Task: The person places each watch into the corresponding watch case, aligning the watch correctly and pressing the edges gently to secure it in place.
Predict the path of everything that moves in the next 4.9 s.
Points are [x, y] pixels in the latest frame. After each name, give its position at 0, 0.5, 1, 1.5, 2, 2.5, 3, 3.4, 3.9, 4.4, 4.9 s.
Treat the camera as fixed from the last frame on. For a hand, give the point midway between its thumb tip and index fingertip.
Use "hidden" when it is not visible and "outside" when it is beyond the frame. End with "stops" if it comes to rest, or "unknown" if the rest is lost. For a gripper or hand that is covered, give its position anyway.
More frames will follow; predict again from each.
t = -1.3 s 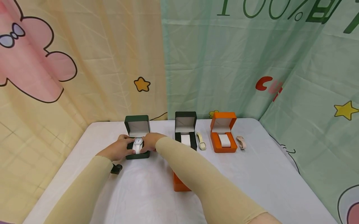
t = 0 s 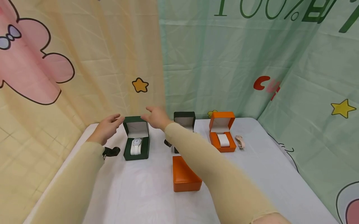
left hand: [119, 115] [124, 117] [125, 118] [125, 119] [125, 121] [125, 122] [125, 124] [125, 126] [126, 126] [126, 129] [126, 131]
right hand: [142, 112] [140, 117] [141, 116] [141, 118] [140, 120] [140, 121] [139, 123] [139, 125] [139, 126] [138, 128] [140, 131]

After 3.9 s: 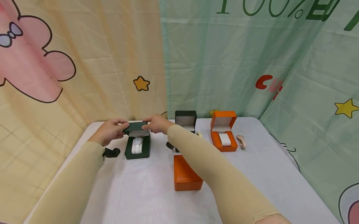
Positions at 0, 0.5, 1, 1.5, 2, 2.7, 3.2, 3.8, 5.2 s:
left hand: [127, 125] [127, 127] [127, 130] [126, 135] [126, 139] [127, 145] [127, 145] [127, 146] [128, 143]
right hand: [140, 125] [139, 127] [141, 130] [141, 135] [141, 141] [142, 144] [143, 144] [143, 144] [147, 135]

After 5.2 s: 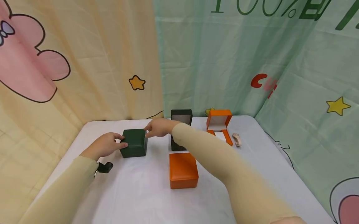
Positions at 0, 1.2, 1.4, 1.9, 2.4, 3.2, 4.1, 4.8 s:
left hand: [124, 143] [170, 134] [172, 135] [175, 138] [177, 138] stops
right hand: [143, 134] [189, 128] [192, 133] [198, 142] [198, 145] [197, 146] stops

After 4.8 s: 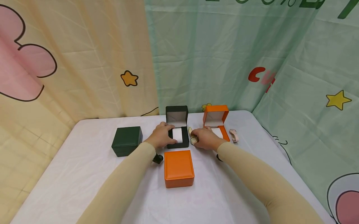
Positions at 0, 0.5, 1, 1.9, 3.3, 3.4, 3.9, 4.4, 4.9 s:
cream-strapped watch: [194, 139] [194, 138] [194, 136] [193, 131] [185, 129] stops
white watch cushion: [177, 135] [177, 134] [177, 134] [176, 131] stops
left hand: [175, 135] [175, 135] [175, 134] [174, 131] stops
right hand: [191, 141] [191, 140] [191, 138] [191, 132] [183, 132] [183, 131] [182, 132] stops

